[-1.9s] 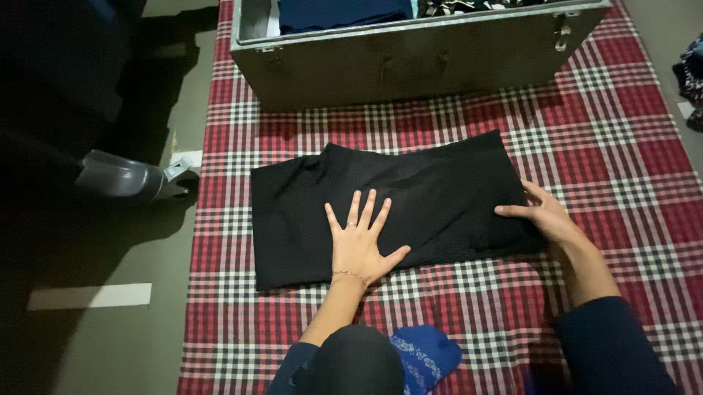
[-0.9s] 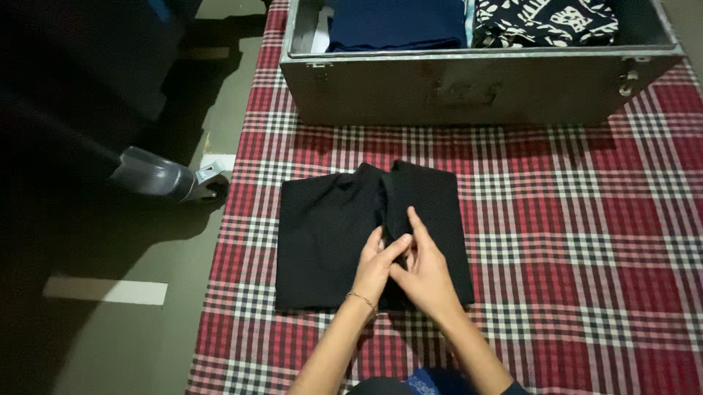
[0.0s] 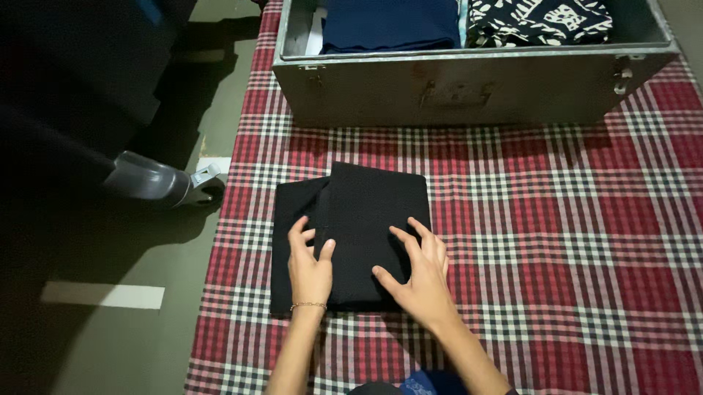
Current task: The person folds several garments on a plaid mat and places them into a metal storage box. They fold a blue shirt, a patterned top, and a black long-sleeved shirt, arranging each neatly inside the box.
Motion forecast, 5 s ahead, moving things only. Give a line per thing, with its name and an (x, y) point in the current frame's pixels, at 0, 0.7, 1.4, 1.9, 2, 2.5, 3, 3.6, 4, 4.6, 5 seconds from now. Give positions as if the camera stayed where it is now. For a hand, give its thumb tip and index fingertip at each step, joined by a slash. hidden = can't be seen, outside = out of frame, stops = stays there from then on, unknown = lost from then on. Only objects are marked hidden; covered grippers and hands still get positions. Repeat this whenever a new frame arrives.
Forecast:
black trousers: (351, 238) (356, 237) (352, 241) (353, 245) (353, 246) (354, 244) (337, 240) (338, 241) (337, 246) (418, 251) (381, 265)
left hand: (332, 244)/(309, 222) (327, 239)/(319, 234) (332, 224)/(318, 224) (334, 204)/(325, 187) (334, 203)/(324, 182) (339, 223)/(318, 210) (287, 219)/(263, 206) (339, 229)/(326, 200) (393, 253)/(382, 213) (360, 237)/(393, 231) (309, 235)/(345, 237)
right hand: (375, 272)/(394, 230) (338, 241)/(345, 243) (324, 272)/(332, 254) (340, 258)/(349, 255) (339, 257)/(347, 256) (342, 262)/(343, 256) (339, 249)/(348, 211) (379, 234)/(404, 210) (387, 243)/(385, 222) (347, 246)/(392, 187) (320, 245)/(336, 222)

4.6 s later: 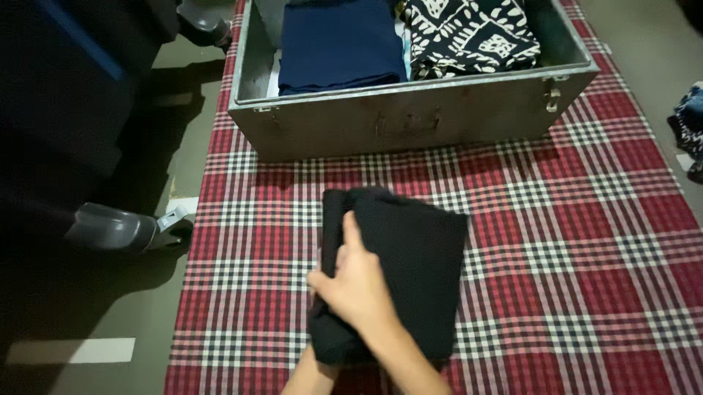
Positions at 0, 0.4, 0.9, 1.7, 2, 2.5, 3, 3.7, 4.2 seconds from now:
black trousers: (390, 274) (358, 291) (358, 287) (285, 286) (286, 292) (337, 286) (325, 290) (325, 290) (319, 296)
left hand: (335, 265)/(366, 256) (285, 268)/(321, 266) (313, 272)/(280, 251) (165, 267)/(159, 256) (181, 285)/(146, 290) (211, 289)/(205, 286) (291, 305)/(271, 272) (319, 294)/(302, 262) (389, 304)/(379, 266)
right hand: (318, 277)/(358, 215) (294, 278)/(310, 252) (399, 287)/(437, 273) (329, 274)/(345, 245) (381, 294)/(424, 270) (439, 266)/(479, 248) (371, 282)/(389, 248) (354, 285)/(371, 252) (426, 278)/(470, 263)

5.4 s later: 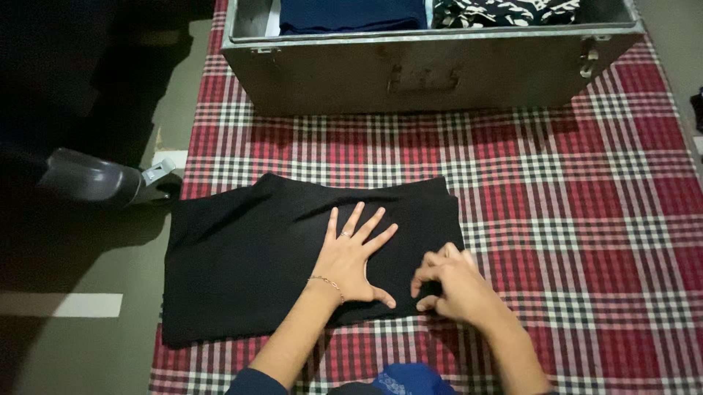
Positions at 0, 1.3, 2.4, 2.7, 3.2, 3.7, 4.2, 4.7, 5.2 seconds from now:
black trousers: (313, 259) (322, 259) (322, 259) (320, 266) (323, 271) (317, 269) (314, 265) (323, 254) (327, 233)
left hand: (395, 310)/(397, 224) (407, 310)/(403, 223) (247, 231)/(267, 226) (246, 231)/(265, 233) (249, 240)/(262, 235) (242, 235)/(264, 234) (260, 227)/(259, 216) (275, 249)/(264, 243) (271, 235)/(229, 206)
right hand: (422, 316)/(417, 292) (438, 264)/(446, 234) (269, 290)/(279, 222) (255, 282)/(270, 233) (253, 279)/(285, 233) (242, 275)/(255, 236) (277, 322)/(294, 264) (364, 228)/(375, 201) (411, 225)/(409, 195)

